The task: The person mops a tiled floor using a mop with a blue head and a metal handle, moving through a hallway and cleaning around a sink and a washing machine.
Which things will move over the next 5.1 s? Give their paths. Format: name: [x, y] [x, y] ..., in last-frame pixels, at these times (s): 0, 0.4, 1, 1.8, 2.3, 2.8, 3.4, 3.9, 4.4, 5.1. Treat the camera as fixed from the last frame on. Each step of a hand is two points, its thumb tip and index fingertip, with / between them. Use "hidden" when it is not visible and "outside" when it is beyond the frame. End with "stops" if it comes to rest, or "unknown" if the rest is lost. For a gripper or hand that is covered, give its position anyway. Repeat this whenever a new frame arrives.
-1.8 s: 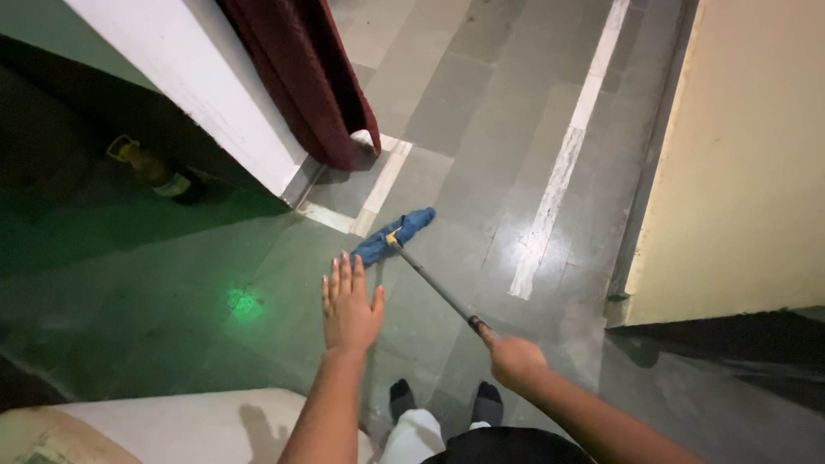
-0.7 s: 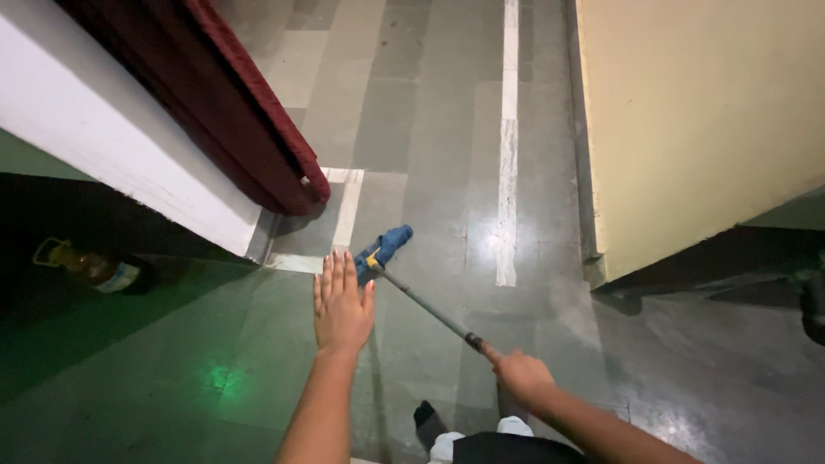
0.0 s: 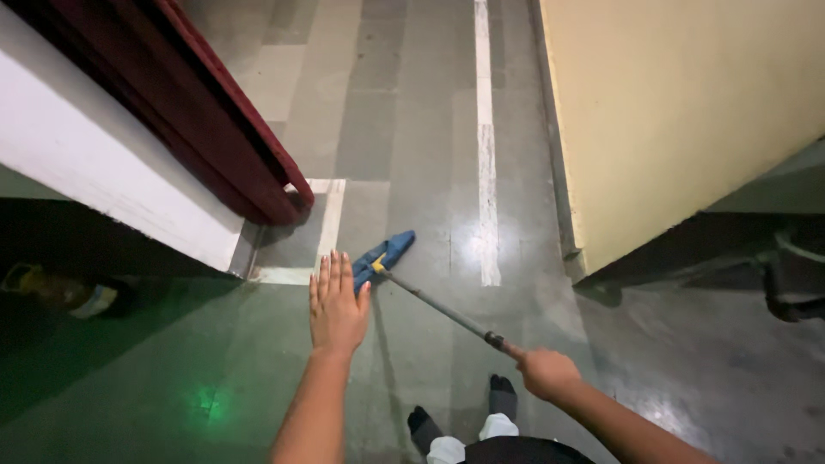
mop with blue head and metal handle: [418, 294] [431, 289] [423, 274] [439, 266] [450, 294] [443, 275] [446, 290] [446, 273] [451, 278] [449, 259]
left hand: [366, 288]/[342, 257] [369, 289]/[345, 257] [373, 284]/[349, 253] [372, 283]/[347, 253] [370, 277]/[346, 247] [374, 278]/[351, 246] [375, 275]/[353, 243] [374, 278]/[352, 247] [380, 279]/[357, 249] [380, 291]/[363, 259]
right hand: [527, 372]/[505, 347] [517, 374]/[501, 345] [512, 348]/[496, 327] [520, 348]/[509, 324] [550, 390]/[528, 362] [517, 361]/[507, 345] [533, 390]/[520, 361] [523, 368]/[515, 342] [537, 378]/[528, 355] [535, 346]/[525, 321]

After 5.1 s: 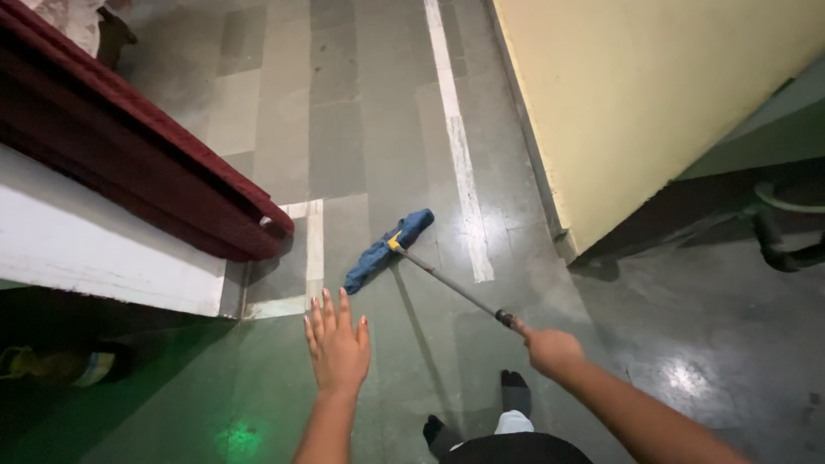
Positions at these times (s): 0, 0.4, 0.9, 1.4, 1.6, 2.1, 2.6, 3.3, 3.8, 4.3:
mop with blue head and metal handle: [431, 271] [434, 282] [420, 278] [413, 307] [411, 306] [412, 304] [422, 299] [433, 297] [411, 282] [438, 295]
left hand: [363, 319]/[339, 289] [368, 288]/[342, 253] [382, 293]/[356, 251] [405, 300]/[416, 320] [411, 320]/[410, 327] [407, 364]/[404, 355] [434, 356]/[429, 348] [464, 387]/[446, 362] [438, 358]/[426, 334] [467, 383]/[452, 356]
right hand: [531, 344]/[517, 320] [519, 357]/[507, 327] [452, 305]/[460, 319] [414, 325]/[414, 346] [445, 316]/[439, 329] [492, 317]/[487, 323] [505, 315]/[496, 319] [514, 341]/[506, 345] [565, 353]/[556, 358] [538, 341]/[529, 343]

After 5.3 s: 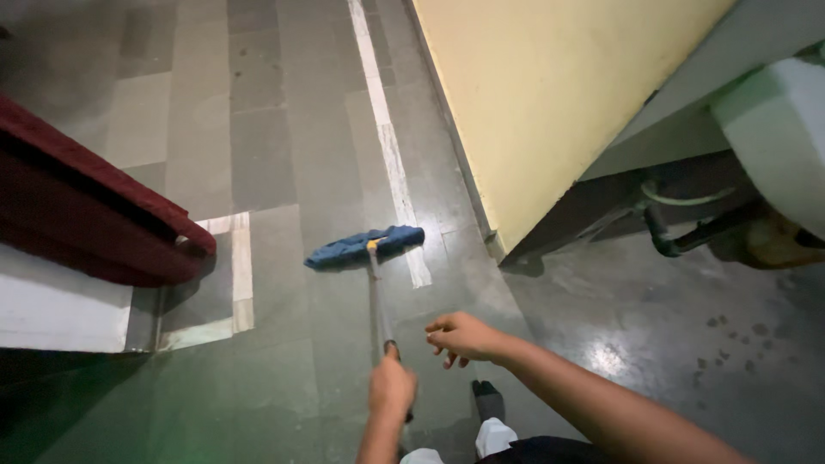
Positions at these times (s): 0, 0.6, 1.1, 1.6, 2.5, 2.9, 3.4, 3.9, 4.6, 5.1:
mop with blue head and metal handle: [379, 282] [355, 263] [383, 288] [380, 265] [409, 269] [416, 283] [417, 281] [416, 276] [427, 266] [403, 308]
left hand: [403, 366]/[391, 340] [369, 326]/[363, 311] [402, 394]/[389, 359] [401, 336]/[391, 312] [397, 316]/[373, 296] [379, 317]/[349, 285] [372, 317]/[337, 283] [353, 325]/[316, 295] [347, 340]/[309, 313] [342, 359]/[302, 333]
right hand: [431, 339]/[428, 332] [453, 339]/[449, 332] [445, 345]/[443, 338] [449, 354]/[447, 346] [473, 330]/[464, 306] [489, 361]/[473, 335] [499, 366]/[481, 336] [496, 353]/[479, 328] [511, 347]/[490, 320] [490, 382]/[471, 355]

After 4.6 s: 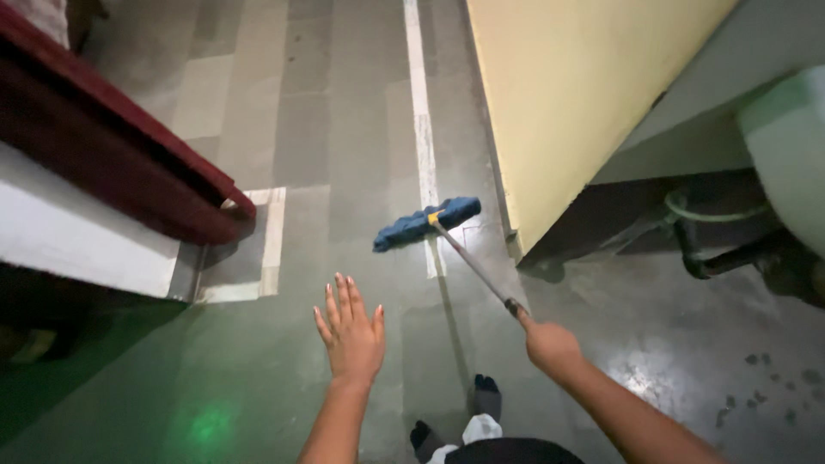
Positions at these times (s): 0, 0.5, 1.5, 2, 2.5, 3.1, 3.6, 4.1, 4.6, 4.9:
mop with blue head and metal handle: [460, 250] [435, 287] [386, 284] [381, 291] [365, 265] [351, 323] [326, 316] [338, 340] [307, 334] [313, 337]
left hand: [380, 309]/[347, 279] [373, 327]/[338, 298] [310, 381]/[266, 369] [321, 377]/[276, 374] [332, 391]/[282, 396] [331, 388]/[282, 391] [315, 401]/[264, 406] [308, 409]/[256, 416] [270, 423]/[215, 429] [245, 415]/[189, 418]
right hand: [538, 337]/[519, 309] [515, 366]/[497, 339] [470, 345]/[452, 322] [472, 335]/[455, 317] [451, 291]/[434, 278] [459, 341]/[437, 327] [416, 336]/[398, 319] [444, 345]/[428, 331] [405, 349]/[396, 335] [421, 348]/[411, 333]

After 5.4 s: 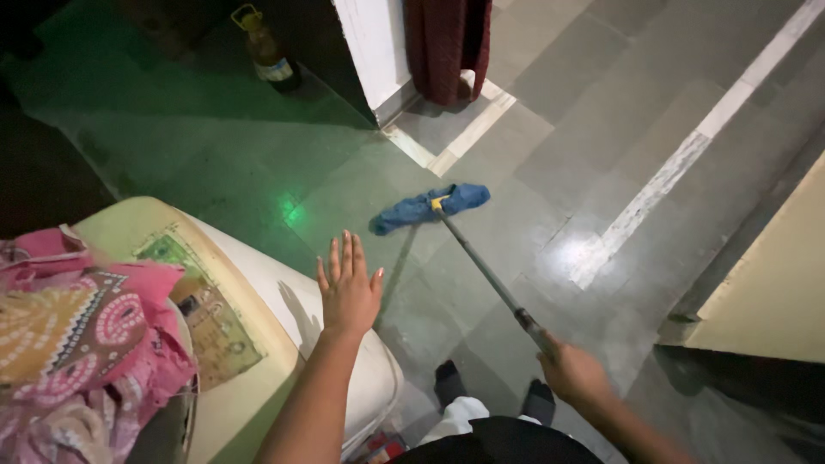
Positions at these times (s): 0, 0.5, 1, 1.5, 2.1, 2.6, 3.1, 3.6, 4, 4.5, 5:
mop with blue head and metal handle: [465, 245] [440, 222] [426, 226] [419, 217] [475, 234] [447, 181] [435, 158] [444, 183] [456, 209] [483, 237] [464, 206]
left hand: [380, 271]/[354, 236] [374, 266]/[349, 234] [366, 283]/[336, 254] [363, 322]/[328, 296] [427, 245]/[399, 209] [429, 231]/[407, 191] [463, 231]/[448, 188] [469, 232]/[457, 186] [467, 236]/[457, 188] [455, 238]/[444, 195] [421, 251]/[402, 216]
right hand: [542, 359]/[544, 335] [508, 320]/[507, 297] [502, 320]/[498, 290] [491, 293]/[488, 272] [560, 341]/[557, 310] [500, 275]/[496, 250] [459, 232]/[462, 212] [467, 266]/[471, 239] [482, 316]/[486, 281] [531, 359]/[531, 322] [500, 312]/[503, 283]

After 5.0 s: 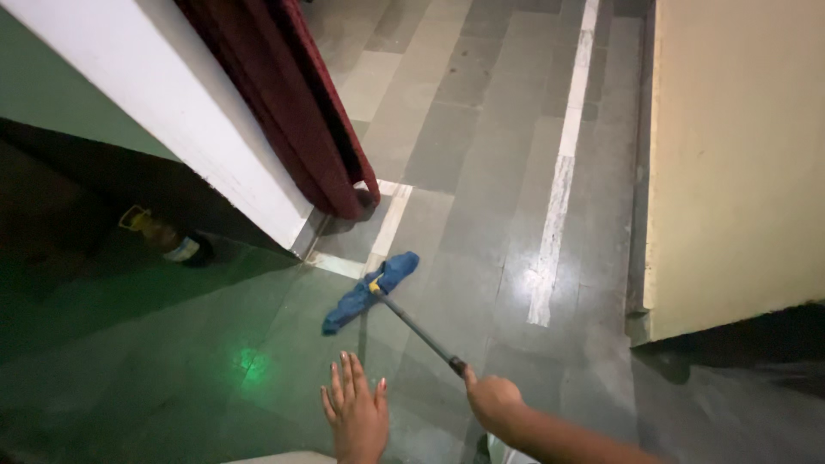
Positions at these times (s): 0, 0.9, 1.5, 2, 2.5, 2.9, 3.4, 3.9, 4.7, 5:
mop with blue head and metal handle: [402, 314] [410, 327] [420, 319] [393, 300] [406, 317] [420, 345] [403, 318] [377, 288] [343, 271] [351, 289]
left hand: [381, 382]/[349, 357] [381, 372]/[349, 343] [380, 373]/[347, 346] [370, 381]/[336, 353] [384, 386]/[348, 360] [395, 378]/[362, 347] [387, 385]/[353, 358] [377, 380]/[338, 356] [364, 362]/[322, 346] [365, 367]/[323, 352]
right hand: [483, 397]/[471, 366] [493, 405]/[482, 373] [514, 399]/[498, 379] [457, 349]/[447, 340] [482, 383]/[474, 373] [513, 441]/[500, 412] [481, 391]/[473, 378] [432, 329]/[430, 323] [396, 294]/[396, 290] [413, 329]/[417, 329]

